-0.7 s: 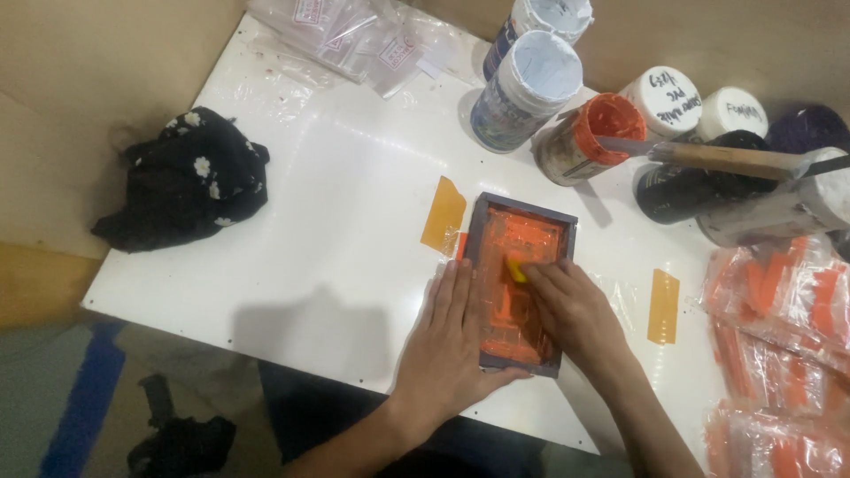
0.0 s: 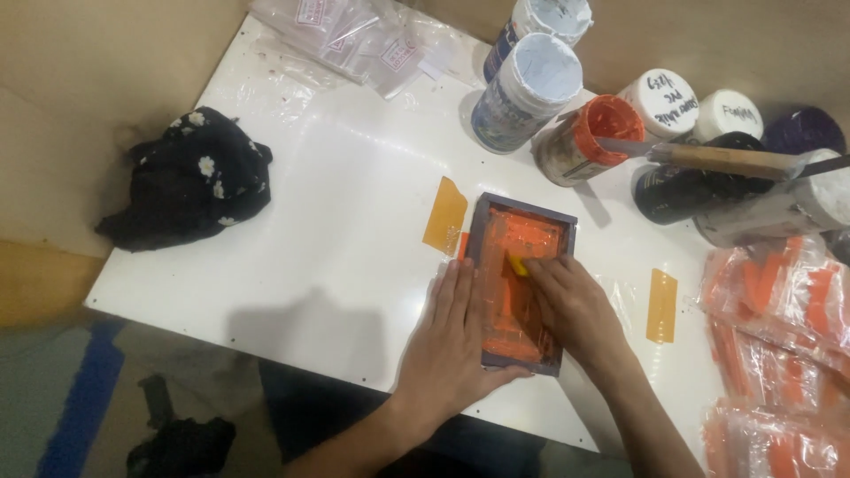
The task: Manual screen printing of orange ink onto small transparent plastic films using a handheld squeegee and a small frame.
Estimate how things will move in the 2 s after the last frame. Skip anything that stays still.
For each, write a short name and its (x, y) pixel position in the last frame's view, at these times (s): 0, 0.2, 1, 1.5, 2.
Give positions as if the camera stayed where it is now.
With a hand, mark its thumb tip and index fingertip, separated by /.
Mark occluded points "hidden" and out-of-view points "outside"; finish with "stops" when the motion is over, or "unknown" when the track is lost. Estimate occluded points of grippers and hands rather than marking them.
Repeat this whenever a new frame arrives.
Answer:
small yellow squeegee: (518, 267) (510, 315) (510, 334) (538, 217) (539, 215)
left hand: (533, 376)/(478, 270) (531, 376)/(484, 270) (532, 375)/(479, 270) (533, 376)/(477, 270) (509, 324)/(469, 274)
right hand: (528, 290)/(522, 261) (522, 356)/(514, 312) (526, 356)/(513, 325) (555, 229)/(542, 201) (618, 245)/(609, 211)

